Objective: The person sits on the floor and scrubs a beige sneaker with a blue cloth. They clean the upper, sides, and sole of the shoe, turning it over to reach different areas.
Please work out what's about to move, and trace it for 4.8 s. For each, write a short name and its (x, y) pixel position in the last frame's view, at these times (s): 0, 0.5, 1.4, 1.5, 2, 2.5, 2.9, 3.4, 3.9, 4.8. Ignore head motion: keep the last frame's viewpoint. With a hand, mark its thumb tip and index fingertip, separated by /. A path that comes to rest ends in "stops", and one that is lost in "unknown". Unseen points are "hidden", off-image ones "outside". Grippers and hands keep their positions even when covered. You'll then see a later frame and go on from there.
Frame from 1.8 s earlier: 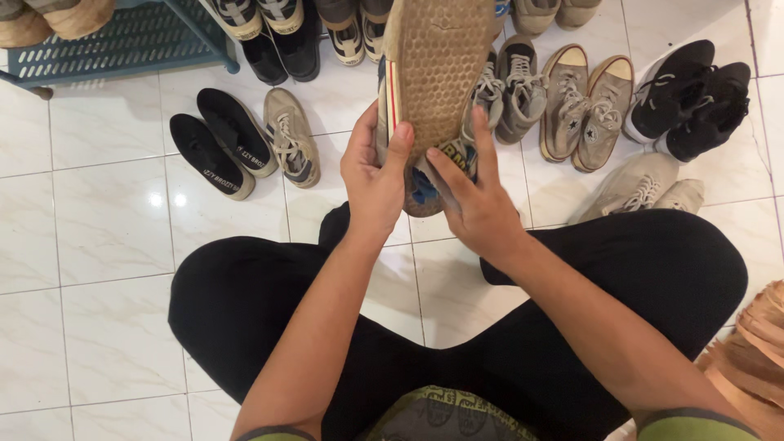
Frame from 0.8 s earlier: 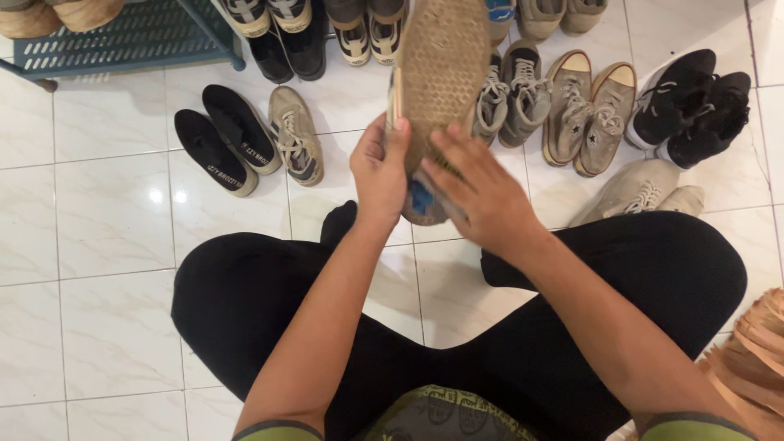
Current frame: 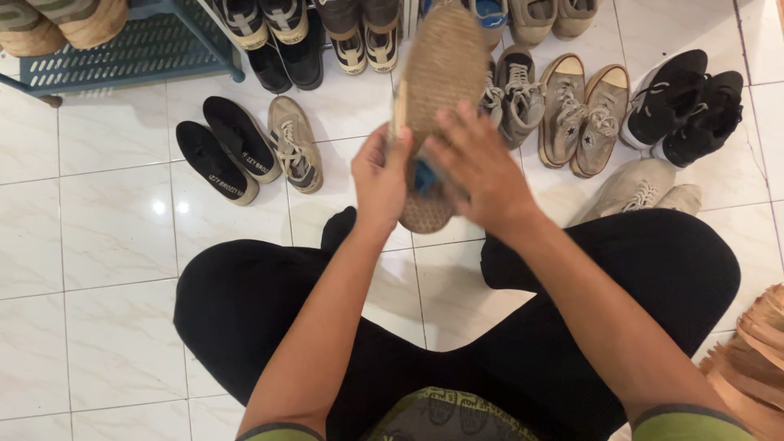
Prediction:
beige sneaker with gum sole and red stripe: (439, 114) (452, 125) (424, 127) (421, 124) (451, 116) (443, 119) (411, 105) (429, 103) (446, 105) (451, 113)
blue scrubbing cloth: (430, 175) (438, 177) (420, 218) (421, 222) (443, 159) (448, 118) (411, 204) (422, 176) (446, 132) (459, 117)
left hand: (404, 132)/(408, 121) (425, 140)/(423, 125) (398, 135)/(398, 127) (391, 132)/(394, 123) (414, 130)/(416, 117) (416, 129)/(418, 118) (384, 116)/(387, 107) (402, 118)/(401, 108) (419, 122)/(416, 107) (424, 129)/(422, 113)
right hand: (448, 179)/(432, 140) (451, 184)/(438, 145) (436, 229)/(421, 189) (435, 236)/(415, 197) (457, 174)/(447, 125) (461, 134)/(451, 90) (423, 206)/(406, 173) (433, 187)/(418, 145) (454, 150)/(446, 103) (467, 134)/(463, 85)

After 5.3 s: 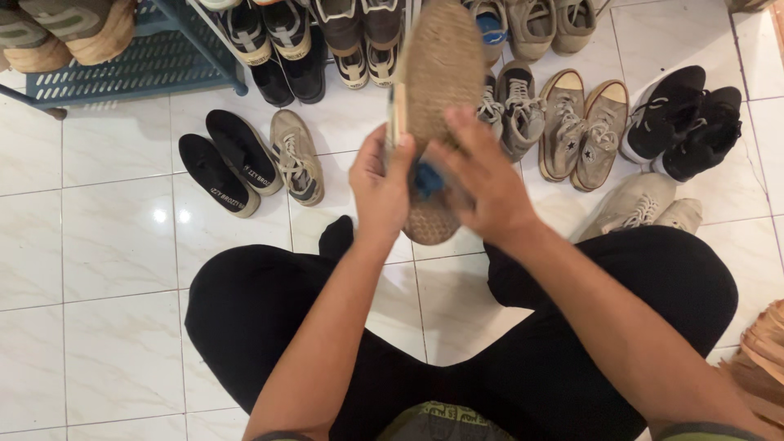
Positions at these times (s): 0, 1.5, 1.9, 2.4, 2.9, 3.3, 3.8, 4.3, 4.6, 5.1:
beige sneaker with gum sole and red stripe: (436, 120) (466, 149) (455, 139) (432, 121) (452, 134) (434, 119) (422, 118) (455, 139) (420, 116) (453, 137)
blue scrubbing cloth: (434, 178) (449, 152) (444, 160) (422, 211) (465, 143) (440, 183) (428, 209) (473, 134) (427, 212) (462, 149)
left hand: (405, 137)/(403, 122) (426, 153)/(438, 146) (412, 146)/(428, 137) (384, 137)/(400, 128) (403, 141)/(418, 133) (380, 135)/(398, 126) (371, 133)/(389, 127) (406, 147)/(422, 141) (369, 131)/(387, 126) (404, 142)/(418, 136)
right hand: (450, 184)/(433, 144) (462, 167)/(454, 122) (452, 175)/(447, 127) (431, 220)/(415, 182) (466, 168)/(466, 117) (451, 192)/(435, 150) (440, 220)/(429, 171) (472, 157)/(481, 107) (437, 228)/(425, 182) (464, 171)/(469, 118)

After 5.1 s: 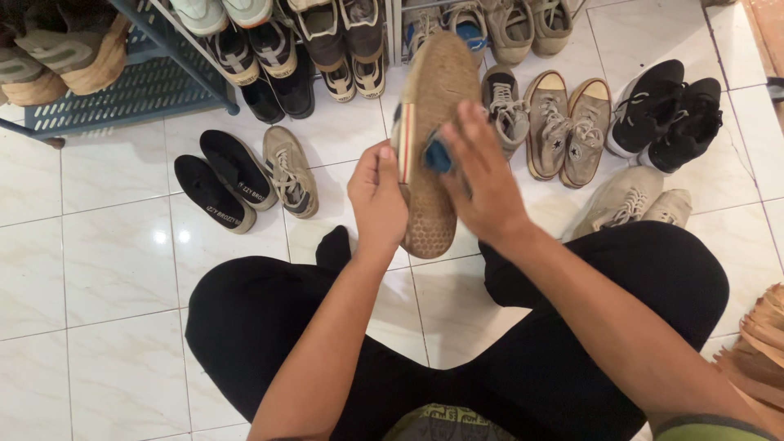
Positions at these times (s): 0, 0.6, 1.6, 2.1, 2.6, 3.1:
beige sneaker with gum sole and red stripe: (432, 143) (436, 145) (416, 120) (422, 141) (424, 147) (437, 146)
blue scrubbing cloth: (441, 154) (442, 147) (411, 217) (421, 206) (420, 192) (439, 156)
left hand: (385, 150)/(400, 144) (388, 154)/(404, 147) (373, 143)/(386, 129) (381, 148)/(395, 131) (386, 150)/(399, 143) (398, 152)/(409, 144)
right hand: (446, 175)/(445, 124) (444, 172)/(444, 122) (419, 229)/(403, 188) (431, 219)/(411, 175) (432, 212)/(414, 166) (438, 176)/(438, 127)

